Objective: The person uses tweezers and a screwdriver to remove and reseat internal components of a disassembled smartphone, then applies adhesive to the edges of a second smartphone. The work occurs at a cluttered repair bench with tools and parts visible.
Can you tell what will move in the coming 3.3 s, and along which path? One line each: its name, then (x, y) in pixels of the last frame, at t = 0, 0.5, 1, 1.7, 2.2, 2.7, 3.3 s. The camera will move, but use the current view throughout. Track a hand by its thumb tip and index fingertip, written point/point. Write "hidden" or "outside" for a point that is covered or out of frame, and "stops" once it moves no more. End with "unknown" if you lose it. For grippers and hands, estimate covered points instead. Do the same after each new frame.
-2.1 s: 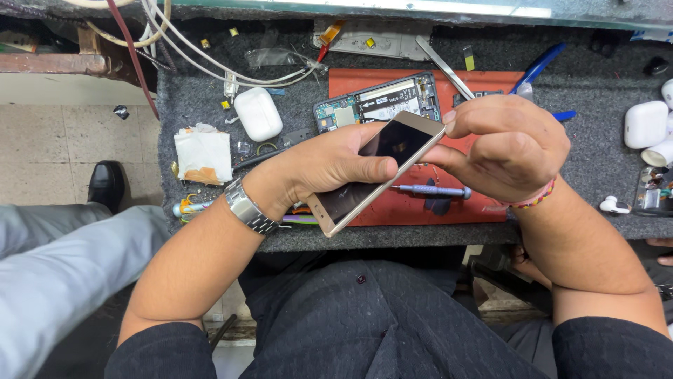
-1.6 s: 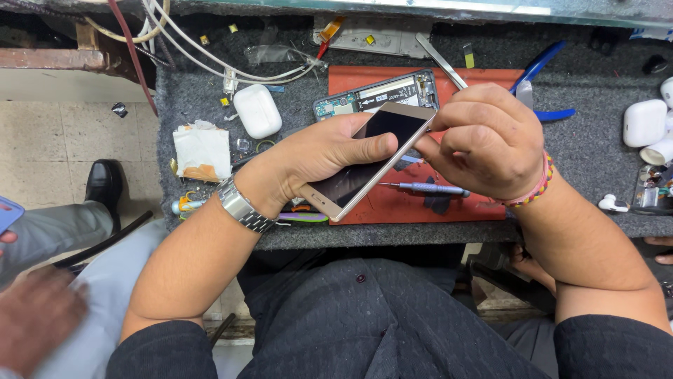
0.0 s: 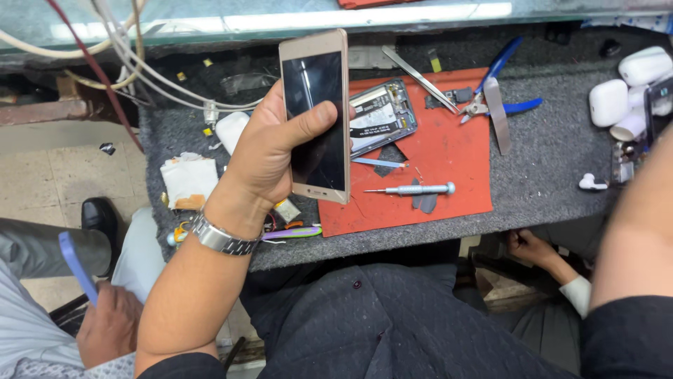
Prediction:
gold smartphone: (317, 116) (294, 95) (268, 84) (278, 80) (281, 82) (283, 84) (275, 78)
yellow needle-tip bottle: hidden hidden (576, 46) (373, 226) (376, 221) stops
thin light blue stick: (379, 162) (379, 162) (379, 162) (379, 162) (374, 166) (395, 175) hidden
left hand: (330, 108)/(329, 81) (302, 91)/(323, 56) (280, 75)/(296, 53) (288, 70)/(305, 49) (287, 68)/(305, 48) (288, 71)/(307, 49) (281, 68)/(304, 47)

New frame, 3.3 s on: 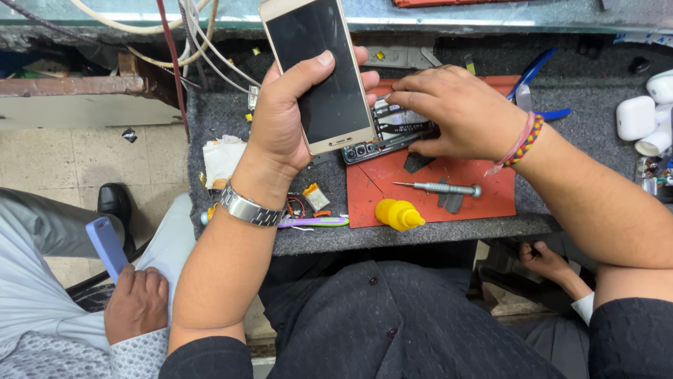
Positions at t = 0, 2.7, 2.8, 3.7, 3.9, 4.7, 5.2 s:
gold smartphone: (318, 69) (339, 87) (350, 93) (339, 96) (334, 97) (335, 99) (326, 91)
yellow needle-tip bottle: (399, 215) (399, 215) (399, 215) (416, 158) (416, 156) (411, 159) (410, 153)
left hand: (326, 59)/(347, 43) (341, 58)/(363, 67) (354, 69)/(371, 56) (361, 107)/(344, 42) (356, 105)/(337, 39) (360, 109)/(337, 37) (352, 101)/(322, 28)

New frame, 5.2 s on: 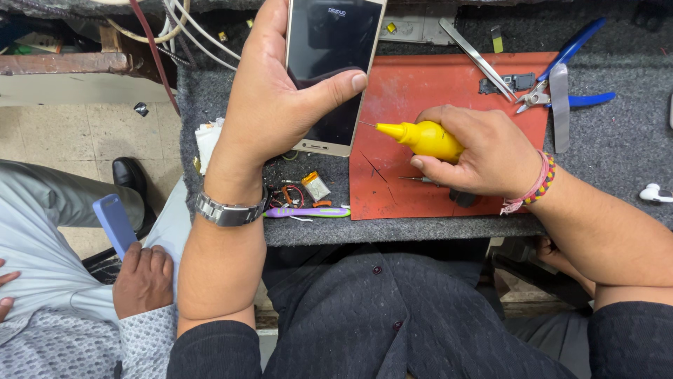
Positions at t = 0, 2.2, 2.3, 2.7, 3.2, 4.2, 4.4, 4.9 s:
gold smartphone: (331, 68) (341, 55) (348, 61) (386, 86) (392, 92) (373, 78) (377, 79) (379, 79)
left hand: (360, 80)/outside (377, 70)/(337, 2) (383, 73)/(342, 6) (409, 101)/(372, 27) (415, 106)/(385, 30) (400, 86)/(366, 28) (402, 89)/(368, 22) (403, 90)/(371, 19)

